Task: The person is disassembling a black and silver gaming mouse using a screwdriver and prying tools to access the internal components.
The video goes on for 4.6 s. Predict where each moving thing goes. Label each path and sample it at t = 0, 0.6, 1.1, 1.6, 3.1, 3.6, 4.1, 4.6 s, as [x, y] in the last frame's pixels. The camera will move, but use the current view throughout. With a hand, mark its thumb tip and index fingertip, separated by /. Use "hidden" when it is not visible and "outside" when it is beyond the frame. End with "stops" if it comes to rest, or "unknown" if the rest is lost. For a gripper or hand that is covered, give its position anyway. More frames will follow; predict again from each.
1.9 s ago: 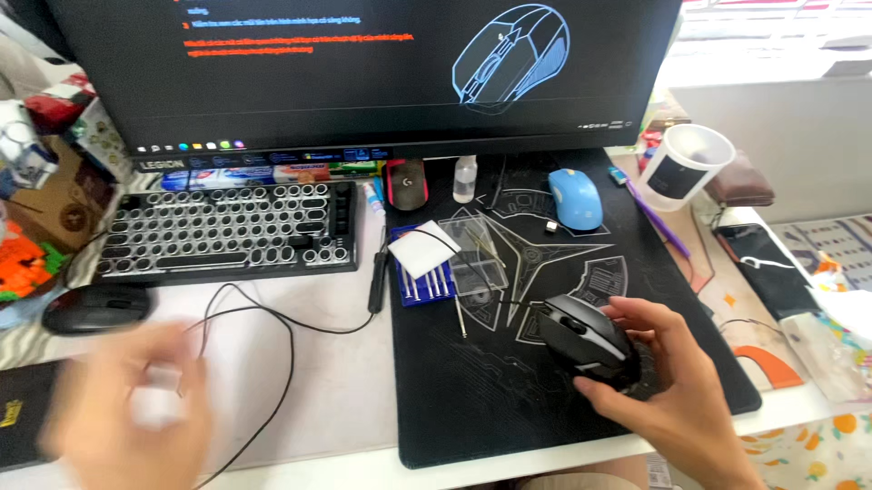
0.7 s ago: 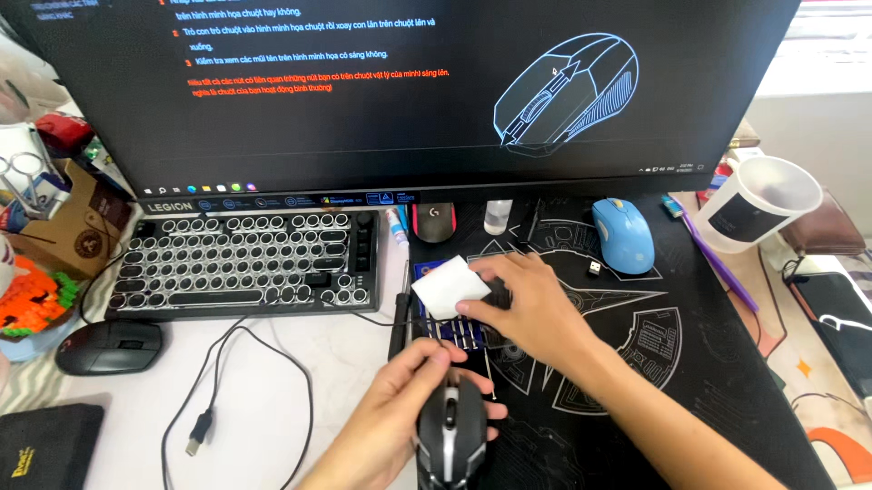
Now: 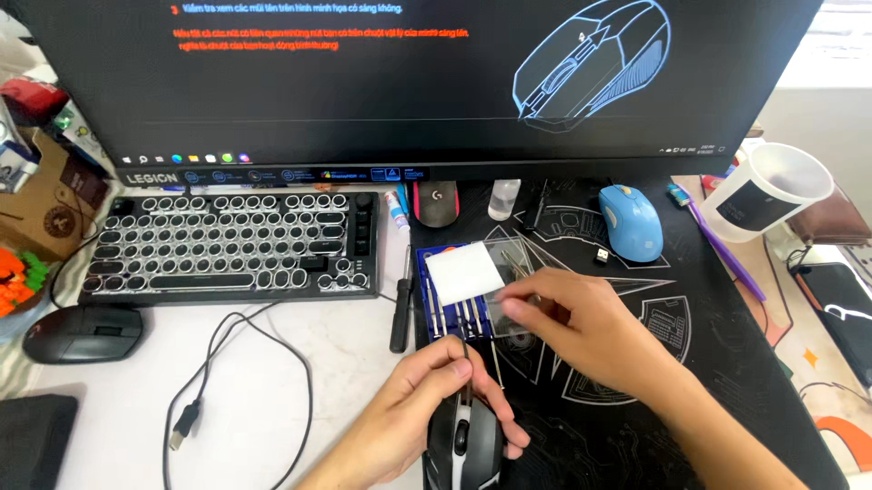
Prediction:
black and silver wired gaming mouse: [463, 446] [472, 443] [471, 458] [463, 465] [486, 389] [417, 346] [438, 342] [471, 373]
left hand: [472, 361]/[476, 389] [467, 357]/[487, 372] [468, 365]/[492, 391] [466, 369]/[485, 397] [474, 351]/[532, 376] [385, 307]/[444, 294] [397, 307]/[463, 299] [440, 331]/[500, 321]
right hand: [510, 306]/[497, 307] [525, 437]/[507, 406] [525, 412]/[507, 388] [562, 222]/[542, 231] [517, 405]/[541, 393] [537, 366]/[538, 350] [507, 395]/[499, 377] [527, 359]/[514, 354]

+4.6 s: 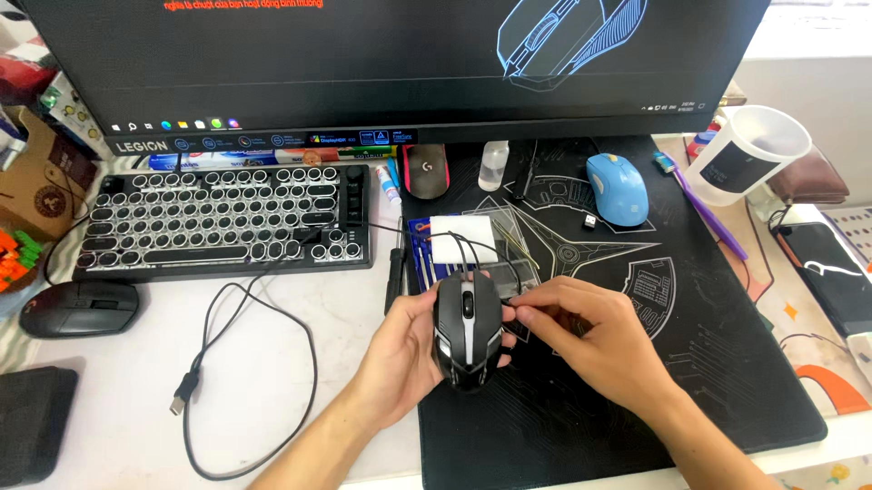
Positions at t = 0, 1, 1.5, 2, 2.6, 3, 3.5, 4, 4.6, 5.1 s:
black and silver wired gaming mouse: [467, 329] [465, 321] [469, 329] [477, 329] [402, 371] [440, 406] [507, 426] [482, 431] [610, 431] [653, 391]
small clear spray bottle: [492, 165] [491, 160] [569, 211] [596, 225] [598, 235] stops
left hand: [436, 289]/[494, 281] [432, 290]/[497, 289] [439, 295]/[498, 297] [442, 292]/[495, 286] [364, 326]/[469, 375] [436, 364]/[493, 419] [507, 389]/[565, 405] [465, 380]/[498, 389] [548, 352]/[601, 339] [524, 342]/[486, 301]
right hand: [521, 314]/[508, 310] [475, 175]/[517, 164] [571, 180]/[558, 174] [578, 240]/[590, 205] [514, 293]/[475, 281] [536, 210]/[516, 204] [553, 142]/[520, 135] [492, 147]/[460, 147] outside/[633, 405] [712, 376]/[604, 315]

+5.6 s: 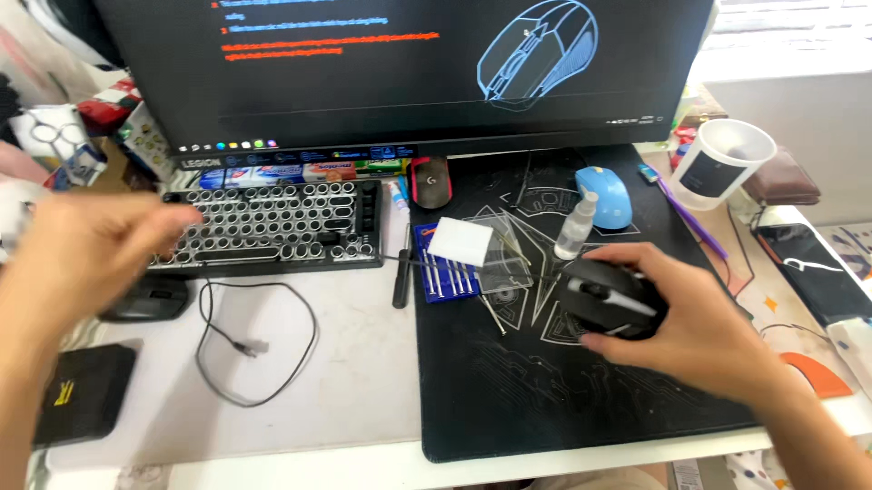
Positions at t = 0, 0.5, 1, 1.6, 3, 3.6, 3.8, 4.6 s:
black and silver wired gaming mouse: [610, 299] [514, 347] [505, 364] [446, 316] [444, 290] [452, 291] stops
left hand: [193, 221]/[154, 258] [185, 248]/[182, 260] [461, 358]/[477, 348] [401, 254]/[483, 282] [399, 240]/[480, 265] [403, 245]/[481, 266] stops
right hand: [590, 348]/[591, 266] [501, 389]/[496, 303] [491, 375]/[503, 321] [516, 364]/[517, 366] [472, 326]/[476, 278] [478, 306]/[480, 265] [487, 288]/[480, 261] [486, 280]/[479, 260]

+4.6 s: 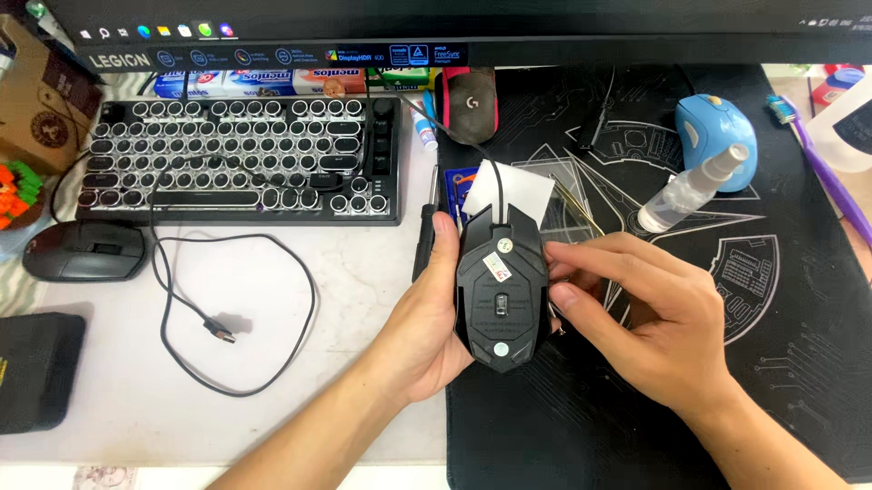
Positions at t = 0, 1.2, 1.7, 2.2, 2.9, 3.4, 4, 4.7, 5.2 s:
black and silver wired gaming mouse: [501, 291] [508, 292] [510, 295] [513, 316] [517, 322] [505, 323] [510, 322] [514, 302] [530, 309]
left hand: [442, 215]/[544, 246] [460, 221]/[542, 234] [465, 225]/[542, 234] [492, 257]/[520, 248] [497, 262]/[514, 285] [485, 251]/[533, 266] [489, 251]/[541, 274] [475, 236]/[542, 232] [493, 251]/[512, 262]
right hand: [557, 283]/[549, 251] [557, 282]/[554, 251] [556, 281]/[557, 255] [559, 287]/[553, 272] [554, 292]/[549, 277] [552, 302]/[540, 286] [554, 298]/[546, 283] [565, 288]/[552, 259] [564, 358]/[522, 249]

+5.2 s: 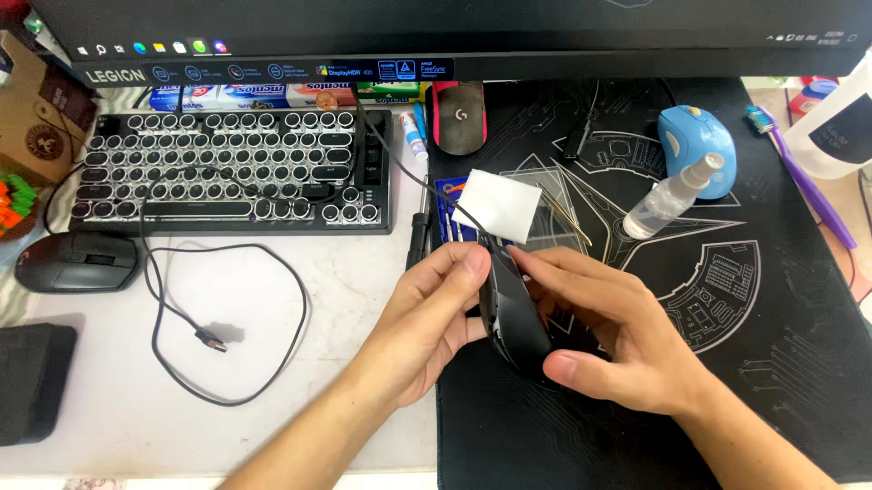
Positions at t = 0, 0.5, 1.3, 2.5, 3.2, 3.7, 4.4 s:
black and silver wired gaming mouse: [515, 313] [522, 324] [512, 325] [430, 273] [421, 258] [439, 248] [452, 245]
thin silver precision screwdriver: hidden hidden hidden [548, 326] [568, 230] [593, 268] [584, 280]
left hand: [479, 257]/[498, 268] [482, 250]/[492, 278] [480, 250]/[530, 288] [381, 204]/[462, 224] [429, 231]/[464, 202] [453, 258]/[462, 194] [469, 256]/[477, 214]
right hand: [546, 360]/[507, 255] [569, 340]/[507, 249] [526, 303]/[517, 258] [530, 318]/[558, 313] [588, 260]/[555, 256] [562, 273]/[529, 279] [548, 278]/[539, 282]

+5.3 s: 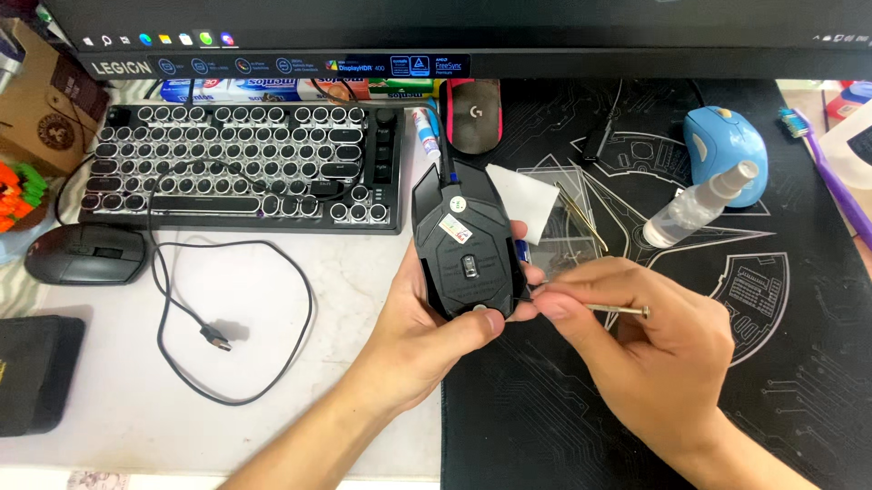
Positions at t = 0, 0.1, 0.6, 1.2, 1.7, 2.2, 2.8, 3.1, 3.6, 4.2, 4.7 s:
left hand: [509, 317]/[494, 231] [506, 314]/[493, 230] [506, 314]/[485, 226] [505, 325]/[490, 241] [505, 326]/[496, 246] [508, 321]/[494, 241] [503, 315]/[482, 242] [505, 317]/[484, 243] [503, 324]/[490, 245] [502, 325]/[494, 241] [436, 308]/[490, 228]
right hand: [547, 288]/[552, 298] [545, 287]/[554, 300] [547, 284]/[552, 300] [549, 299]/[547, 313] [553, 300]/[547, 312] [559, 290]/[555, 308] [539, 304]/[538, 309] [536, 306]/[535, 310] [537, 306]/[533, 315] [545, 299]/[538, 317] [574, 305]/[567, 316]

